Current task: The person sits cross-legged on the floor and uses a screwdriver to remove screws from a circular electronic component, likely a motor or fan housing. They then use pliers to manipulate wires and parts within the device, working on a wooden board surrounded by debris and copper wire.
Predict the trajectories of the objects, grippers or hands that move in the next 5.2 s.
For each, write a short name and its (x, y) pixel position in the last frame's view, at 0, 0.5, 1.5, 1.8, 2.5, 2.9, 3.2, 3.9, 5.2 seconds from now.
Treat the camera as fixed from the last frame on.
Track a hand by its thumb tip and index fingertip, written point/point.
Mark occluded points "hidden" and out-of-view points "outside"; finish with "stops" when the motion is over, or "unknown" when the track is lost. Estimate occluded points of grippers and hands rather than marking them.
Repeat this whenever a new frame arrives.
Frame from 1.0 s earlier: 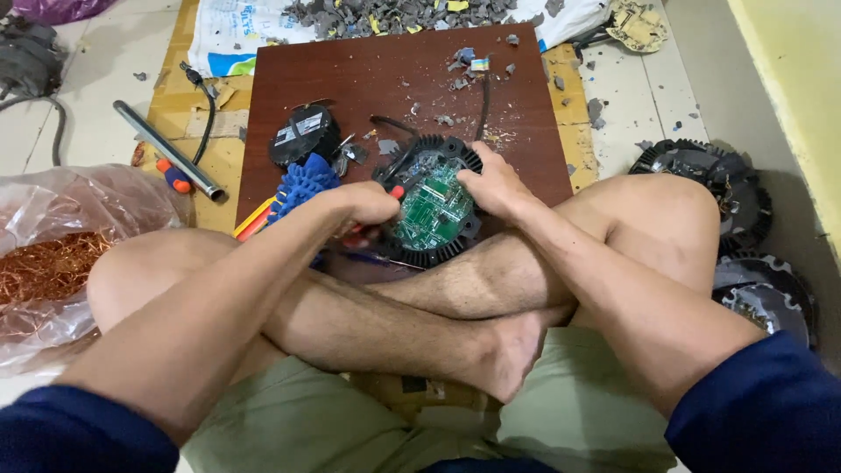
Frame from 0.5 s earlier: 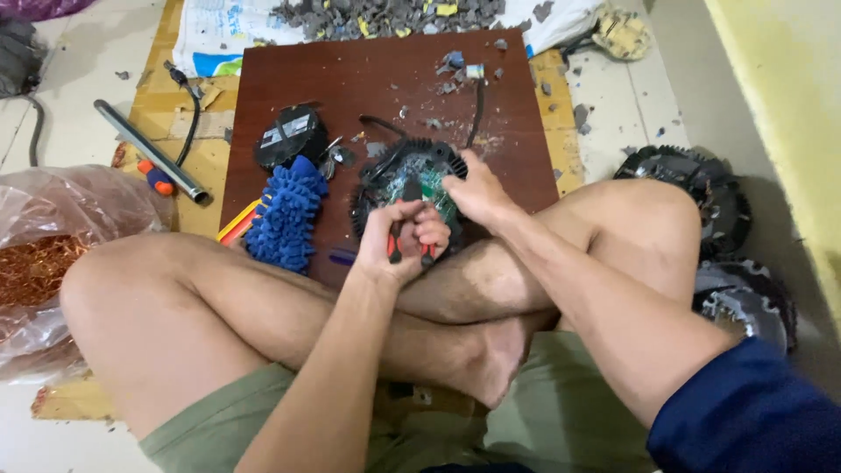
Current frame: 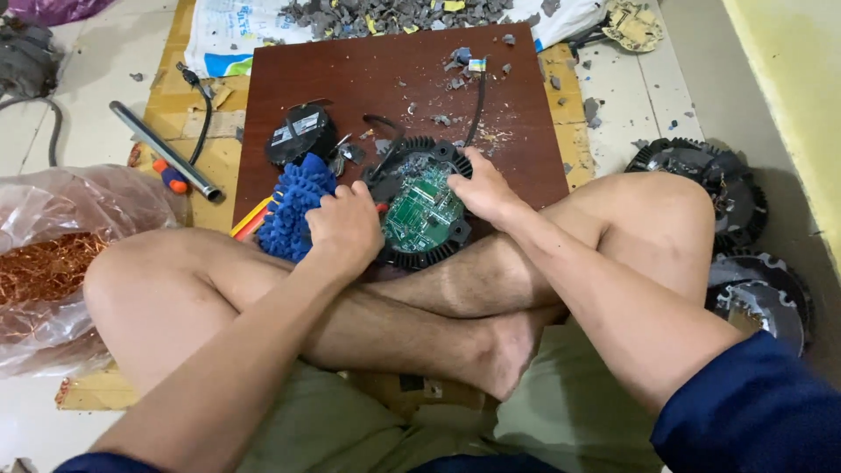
round black finned motor housing with green circuit board: (419, 202) (420, 204) (417, 199) (419, 199) (404, 208) (404, 206) (401, 206) (409, 208) (413, 204)
red and black handled pliers: (364, 214) (360, 213) (392, 228) (406, 227) (365, 222) (383, 223) (376, 222) (376, 219) (398, 223)
left hand: (365, 213)/(357, 206) (364, 204)/(357, 200) (411, 211)/(419, 220) (429, 203)/(421, 213) (373, 193)/(389, 203) (375, 194)/(389, 197) (399, 240)/(390, 248) (383, 213)/(374, 218) (416, 197)/(415, 210)
right hand: (446, 182)/(451, 152) (446, 186)/(448, 158) (446, 182)/(450, 156) (450, 180)/(457, 150) (432, 188)/(431, 156) (440, 184)/(440, 154) (433, 187)/(436, 156) (436, 190)/(440, 159) (440, 188)/(442, 163)

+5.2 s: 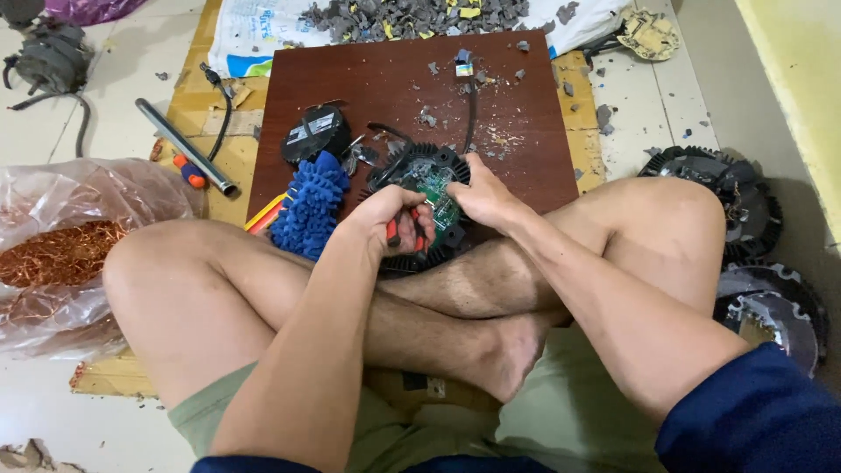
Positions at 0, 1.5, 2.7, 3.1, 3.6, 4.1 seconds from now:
red and black handled pliers: (406, 223) (396, 225) (400, 231) (400, 211) (386, 217) (385, 200)
left hand: (424, 198)/(423, 210) (417, 240)/(401, 256) (417, 220)/(424, 226) (405, 216)/(418, 225) (385, 224)/(413, 231) (388, 237)/(377, 223)
right hand: (448, 190)/(451, 165) (448, 195)/(457, 166) (405, 179)/(412, 212) (451, 199)/(472, 169) (463, 191)/(469, 162) (461, 191)/(467, 161)

